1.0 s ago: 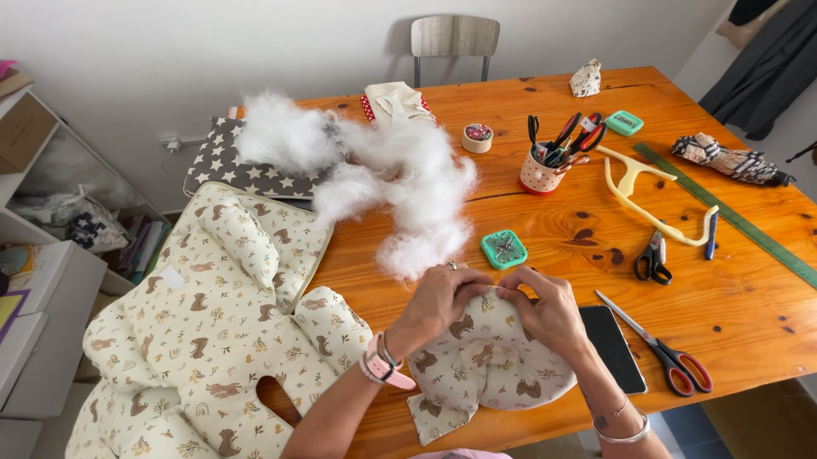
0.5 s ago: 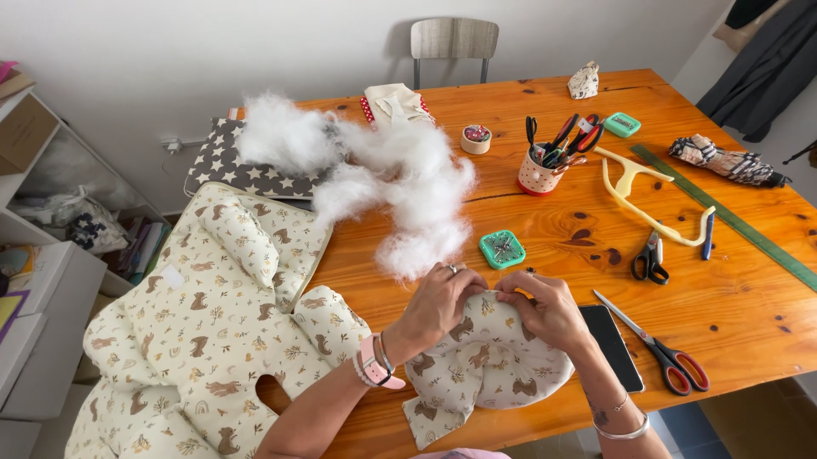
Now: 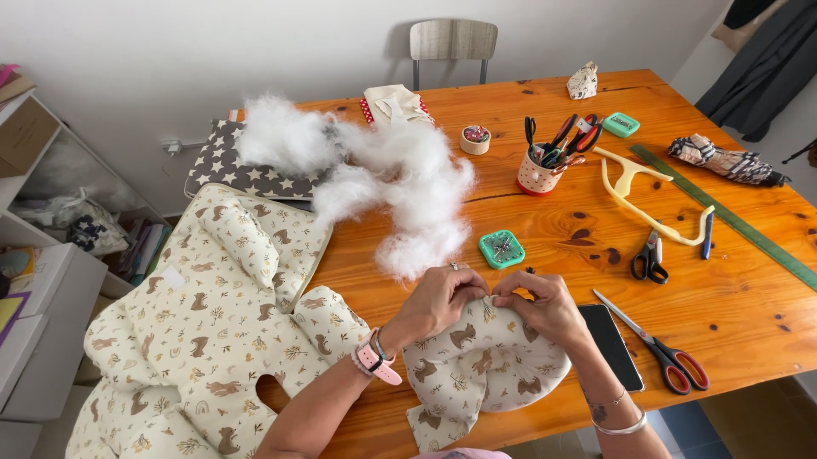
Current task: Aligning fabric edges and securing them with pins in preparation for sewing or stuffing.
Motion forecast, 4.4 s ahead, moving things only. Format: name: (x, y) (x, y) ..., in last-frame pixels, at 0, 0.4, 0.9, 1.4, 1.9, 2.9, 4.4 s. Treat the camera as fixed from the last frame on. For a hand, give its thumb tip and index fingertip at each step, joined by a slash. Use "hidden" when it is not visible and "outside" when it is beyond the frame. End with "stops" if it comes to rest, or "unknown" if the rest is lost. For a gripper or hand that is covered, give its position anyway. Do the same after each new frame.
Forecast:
cream animal-print baby pillow: (486, 356) (489, 353) (480, 342) (427, 283) (356, 275) (240, 294) (292, 289)
left hand: (482, 291)/(484, 299) (474, 286)/(480, 291) (424, 346)/(422, 297) (392, 346)/(374, 305) (319, 332)/(290, 308) (211, 362)/(178, 337) (193, 367)/(205, 344)
right hand: (494, 300)/(500, 301) (509, 309)/(511, 269) (533, 360)/(543, 311) (460, 313)/(485, 284) (420, 285)/(436, 257) (313, 297)/(323, 266) (352, 303)/(367, 242)

